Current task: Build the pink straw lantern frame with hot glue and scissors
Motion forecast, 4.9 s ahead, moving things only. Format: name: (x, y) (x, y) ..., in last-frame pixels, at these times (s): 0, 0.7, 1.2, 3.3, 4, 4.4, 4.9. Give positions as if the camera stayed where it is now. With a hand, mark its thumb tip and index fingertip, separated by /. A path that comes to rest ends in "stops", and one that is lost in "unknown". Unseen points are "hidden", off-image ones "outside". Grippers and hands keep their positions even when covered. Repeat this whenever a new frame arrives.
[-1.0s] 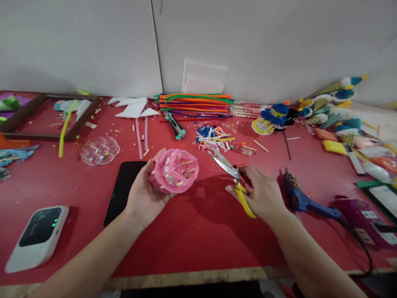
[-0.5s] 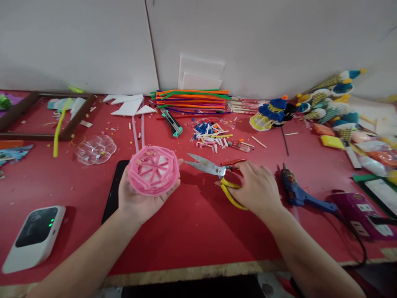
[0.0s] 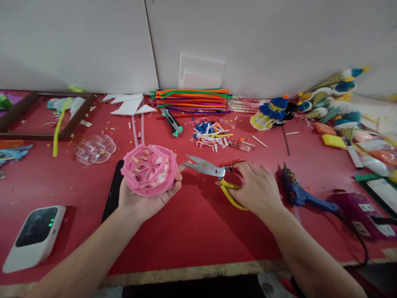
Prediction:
pink straw lantern frame: (150, 171) (145, 171) (142, 170) hidden (163, 168) (174, 175) (171, 179)
scissors with yellow and red handles: (222, 174) (224, 171) (221, 174) (221, 179) (224, 174) (237, 172) (237, 175)
right hand: (221, 180)/(232, 171) (220, 176)/(233, 177) (219, 181)/(230, 178) (219, 185)/(229, 181) (220, 180)/(232, 180) (228, 177)/(239, 176) (228, 180)/(237, 177)

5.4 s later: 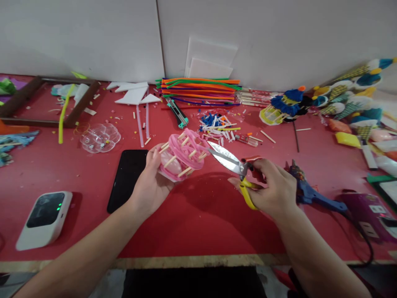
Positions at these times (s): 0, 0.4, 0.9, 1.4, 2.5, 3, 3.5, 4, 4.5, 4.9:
pink straw lantern frame: (182, 156) (184, 167) (183, 173) (184, 173) (184, 171) (180, 167) (172, 161) (171, 157) (170, 160) (162, 163)
scissors with yellow and red handles: (242, 170) (246, 168) (242, 171) (240, 172) (236, 173) (242, 167) (245, 165) (233, 167) (227, 164) (222, 167)
left hand: (161, 150)/(166, 145) (161, 146)/(171, 149) (165, 150)/(178, 156) (163, 151)/(178, 159) (162, 153)/(179, 159) (161, 155)/(173, 155) (153, 150)/(172, 148) (152, 155)/(165, 147) (153, 157)/(166, 148) (148, 154)/(159, 144)
right hand: (232, 177)/(247, 174) (241, 172)/(251, 171) (242, 173)/(248, 172) (242, 173)/(247, 174) (233, 178)/(247, 181) (237, 170)/(246, 175) (237, 169)/(247, 170) (225, 174)/(236, 176) (218, 176)/(228, 175) (216, 174)/(227, 177)

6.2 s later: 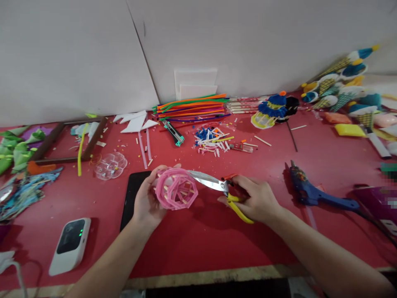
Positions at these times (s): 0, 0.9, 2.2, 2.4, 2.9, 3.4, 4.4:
pink straw lantern frame: (176, 189) (176, 196) (175, 197) (175, 196) (174, 197) (171, 176) (173, 187)
scissors with yellow and red handles: (225, 187) (227, 195) (226, 195) (226, 195) (223, 197) (234, 174) (228, 186)
left hand: (156, 173)/(164, 168) (160, 181)/(171, 172) (160, 180)/(169, 168) (160, 180)/(169, 170) (159, 179)/(170, 173) (156, 176)/(164, 166) (159, 174)/(168, 167)
right hand: (220, 195)/(229, 189) (223, 202)/(234, 195) (221, 204)/(229, 192) (220, 203)/(228, 192) (218, 211)/(227, 197) (224, 184)/(233, 177) (221, 194)/(231, 186)

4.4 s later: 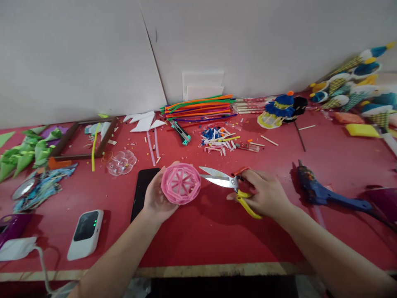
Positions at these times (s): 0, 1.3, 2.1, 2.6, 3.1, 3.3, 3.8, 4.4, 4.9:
pink straw lantern frame: (181, 183) (190, 184) (179, 170) (178, 171) (178, 172) (181, 172) (173, 169) (187, 172) (202, 188)
scissors with yellow and red handles: (234, 183) (238, 179) (243, 175) (242, 175) (242, 176) (241, 175) (237, 170) (219, 176) (222, 175)
left hand: (168, 170)/(177, 163) (176, 178)/(190, 174) (163, 165)/(187, 166) (155, 167)/(187, 167) (168, 187)/(187, 177) (167, 190)/(187, 164) (153, 176)/(180, 168) (185, 190)/(187, 178) (196, 214)/(209, 184)
right hand: (228, 190)/(238, 183) (234, 181)/(244, 183) (234, 181)/(247, 183) (234, 180)/(244, 182) (233, 182)/(245, 184) (231, 185)/(246, 185) (232, 179)/(242, 178) (233, 187)/(231, 182) (221, 193)/(216, 189)

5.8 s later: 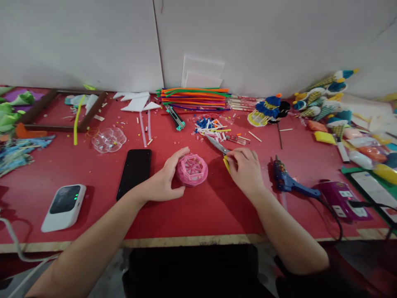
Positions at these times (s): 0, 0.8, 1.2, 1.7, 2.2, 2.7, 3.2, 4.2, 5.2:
pink straw lantern frame: (192, 170) (192, 172) (192, 172) (189, 170) (190, 171) (182, 162) (177, 157) (177, 157) (179, 160)
scissors with yellow and red handles: (226, 152) (226, 151) (226, 151) (224, 151) (225, 153) (225, 152) (233, 154) (221, 166) (222, 164)
left hand: (187, 190)/(189, 150) (200, 194)/(191, 153) (200, 189)/(193, 157) (196, 182)/(188, 158) (193, 188)/(187, 155) (184, 165)/(179, 153) (186, 163)/(173, 150) (187, 167)/(171, 148) (189, 168)/(174, 150)
right hand: (228, 158)/(223, 157) (207, 174)/(200, 172) (208, 173)/(200, 173) (231, 161)/(226, 158) (238, 170)/(238, 163) (228, 163)/(233, 160) (232, 162)/(234, 160) (221, 169)/(228, 167) (221, 168)/(230, 163)

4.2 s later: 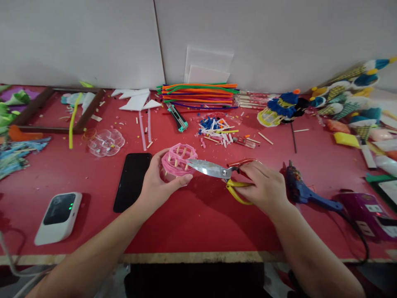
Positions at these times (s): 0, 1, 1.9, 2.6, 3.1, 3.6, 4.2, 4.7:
pink straw lantern frame: (179, 163) (181, 166) (183, 169) (181, 169) (181, 167) (204, 196) stops
scissors with yellow and red handles: (228, 174) (229, 172) (229, 174) (229, 174) (235, 168) (239, 164) (231, 165) (220, 172)
left hand: (190, 175)/(172, 152) (192, 177)/(176, 155) (194, 180)/(179, 158) (193, 180)/(176, 158) (191, 176)/(174, 157) (202, 218)/(192, 169) (188, 169)/(183, 160) (191, 170)/(185, 175)
right hand: (228, 177)/(235, 174) (228, 176)/(238, 170) (232, 175)/(238, 173) (230, 177)/(237, 176) (234, 171)/(239, 171) (236, 168)/(245, 167) (236, 168)/(239, 164) (232, 170)/(228, 168)

